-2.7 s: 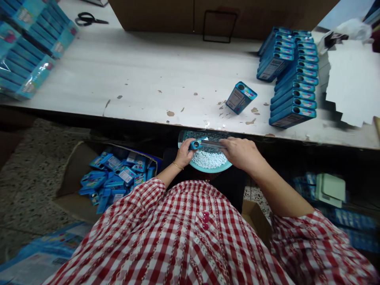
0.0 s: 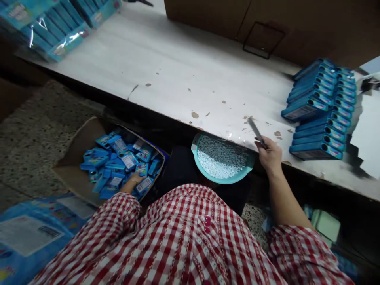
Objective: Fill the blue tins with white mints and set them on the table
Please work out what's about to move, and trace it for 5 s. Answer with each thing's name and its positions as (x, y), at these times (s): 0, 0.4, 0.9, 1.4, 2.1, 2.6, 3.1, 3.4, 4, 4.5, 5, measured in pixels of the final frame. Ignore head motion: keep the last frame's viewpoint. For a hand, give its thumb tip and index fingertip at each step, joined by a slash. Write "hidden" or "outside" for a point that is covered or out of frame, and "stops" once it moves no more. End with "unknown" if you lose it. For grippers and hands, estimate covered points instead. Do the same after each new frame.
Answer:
narrow metal scoop: (257, 132) (228, 153) (224, 160) (207, 156) (224, 159) (234, 155) (222, 156) (228, 158) (236, 160) (221, 159) (231, 156)
blue mint tin: hidden hidden (128, 161) (185, 168) (192, 181) (195, 158) (202, 147) (213, 152) (214, 151) (206, 145) (208, 147)
right hand: (257, 143)/(256, 136) (228, 161)/(228, 153) (223, 169)/(223, 164) (201, 174)/(197, 162) (227, 170)/(223, 164) (231, 162)/(228, 161) (228, 164)/(226, 158) (235, 166)/(232, 159) (247, 169)/(244, 162) (221, 162)/(220, 159) (238, 165)/(235, 159)

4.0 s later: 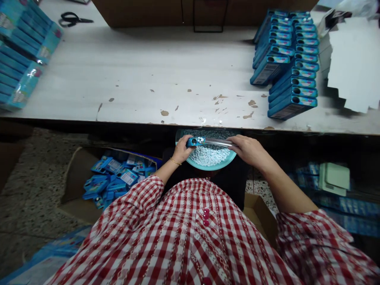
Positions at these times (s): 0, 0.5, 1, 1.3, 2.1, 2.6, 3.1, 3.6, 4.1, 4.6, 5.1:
narrow metal scoop: (217, 142) (210, 146) (212, 140) (207, 143) (208, 147) (211, 145) (206, 141) (215, 147) (204, 147) (206, 144) (218, 143)
blue mint tin: (195, 142) (185, 138) (189, 140) (197, 142) (192, 140) (187, 138) (198, 141) (191, 139) (182, 138) (197, 142) (194, 142)
left hand: (195, 147)/(194, 138) (186, 143)/(181, 136) (189, 144)/(185, 136) (195, 147)/(195, 139) (193, 145)/(187, 138) (189, 143)/(183, 136) (196, 146)/(196, 139) (190, 144)/(187, 137) (184, 142)/(177, 136) (195, 147)/(194, 139) (192, 146)/(190, 139)
right hand: (229, 147)/(225, 142) (210, 149)/(209, 147) (220, 146)/(216, 141) (215, 146)/(214, 143) (210, 151)/(208, 148) (221, 150)/(217, 145) (214, 146)/(214, 144) (221, 150)/(219, 147) (213, 152)/(209, 147) (214, 147)/(212, 143) (227, 147)/(225, 143)

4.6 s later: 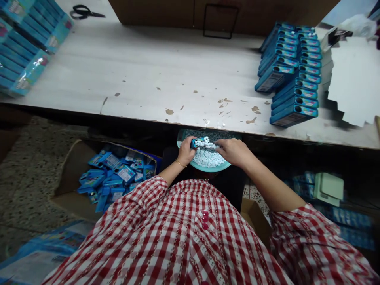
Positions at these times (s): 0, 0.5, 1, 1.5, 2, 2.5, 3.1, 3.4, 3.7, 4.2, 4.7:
narrow metal scoop: (208, 145) (220, 145) (220, 146) (227, 147) (228, 136) (198, 135) (280, 67) (271, 79) (218, 136) (205, 144) (222, 152)
blue mint tin: (199, 142) (196, 142) (190, 143) (198, 142) (199, 141) (202, 143) (272, 86) stops
blue mint tin: hidden hidden hidden hidden hidden hidden hidden hidden hidden (131, 176) (170, 176)
left hand: (196, 147)/(196, 139) (194, 147)/(193, 139) (193, 147)/(186, 138) (197, 145)/(193, 137) (199, 146)/(194, 137) (201, 147)/(198, 138) (158, 145)/(153, 139) (138, 165)/(133, 163) (145, 177)/(143, 174) (131, 177)/(130, 172) (167, 173)/(168, 157)
right hand: (217, 149)/(214, 145) (229, 150)/(226, 146) (227, 152)/(224, 148) (229, 155)/(229, 151) (226, 148)/(226, 145) (209, 144)/(204, 136) (283, 79)/(286, 70) (270, 95)/(273, 83) (223, 146)/(221, 135) (210, 154)/(210, 147) (230, 157)/(227, 151)

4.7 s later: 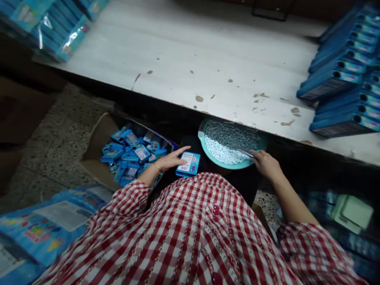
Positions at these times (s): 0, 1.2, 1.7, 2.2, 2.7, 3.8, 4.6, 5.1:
narrow metal scoop: (243, 151) (240, 139) (236, 139) (229, 143) (237, 139) (229, 144) (235, 139) (237, 139)
blue mint tin: (188, 164) (220, 135) (224, 138) (209, 129) (213, 130) (210, 130) (220, 135) (221, 136)
left hand: (187, 161)/(189, 145) (218, 141)/(220, 131) (219, 143)/(224, 134) (208, 136)/(205, 126) (211, 136)/(209, 126) (208, 135)/(206, 126) (215, 139)/(219, 131) (216, 141)/(221, 133)
right hand: (252, 158)/(250, 152) (251, 149)/(245, 141) (249, 145)/(246, 141) (227, 148)/(225, 143) (246, 148)/(242, 141) (227, 148)/(226, 144) (247, 147)/(242, 140) (250, 146)/(247, 141)

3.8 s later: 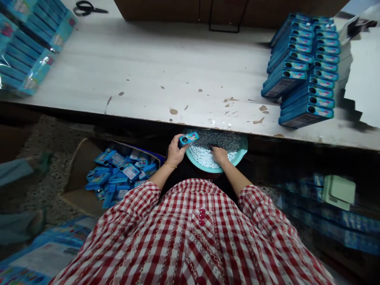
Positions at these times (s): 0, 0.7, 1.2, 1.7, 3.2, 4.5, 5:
narrow metal scoop: (213, 148) (213, 144) (213, 144) hidden (219, 141) (219, 152) (218, 148)
blue mint tin: (189, 139) (200, 142) (201, 143) (190, 139) (198, 143) (188, 140) (200, 145)
left hand: (188, 144)/(184, 136) (196, 147)/(198, 138) (197, 148)/(200, 140) (188, 145)/(185, 136) (195, 148)/(196, 140) (187, 147)/(184, 138) (194, 152)/(199, 142)
right hand: (212, 152)/(210, 148) (225, 150)/(220, 144) (225, 149)/(223, 144) unknown

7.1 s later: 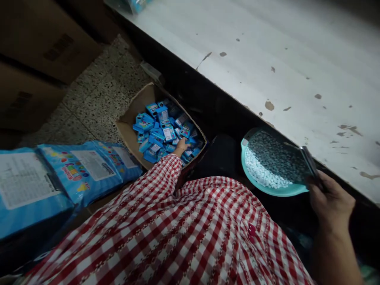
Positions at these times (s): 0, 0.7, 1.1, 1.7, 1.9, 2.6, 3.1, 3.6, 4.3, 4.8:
narrow metal scoop: (312, 166) (278, 178) (260, 160) (294, 168) (293, 170) (275, 171) (266, 158) (290, 168) (262, 160) (288, 166)
blue mint tin: hidden (225, 174) (228, 170) (266, 151) (269, 156) (262, 145) (257, 140) (268, 155) (260, 144) (263, 148)
left hand: (191, 145)/(187, 139) (217, 178)/(228, 169) (228, 177)/(229, 163) (265, 158)/(266, 147) (266, 162)/(272, 153) (264, 153)/(260, 142) (258, 148)/(253, 136) (266, 160)/(271, 152) (261, 151)/(258, 140) (262, 154)/(263, 143)
right hand: (305, 178)/(310, 166) (286, 188)/(284, 180) (256, 163)/(256, 157) (299, 183)/(296, 172) (305, 185)/(299, 174) (281, 179)/(279, 173) (272, 171)/(271, 164) (301, 180)/(295, 173) (262, 165)/(261, 160) (294, 181)/(292, 172)

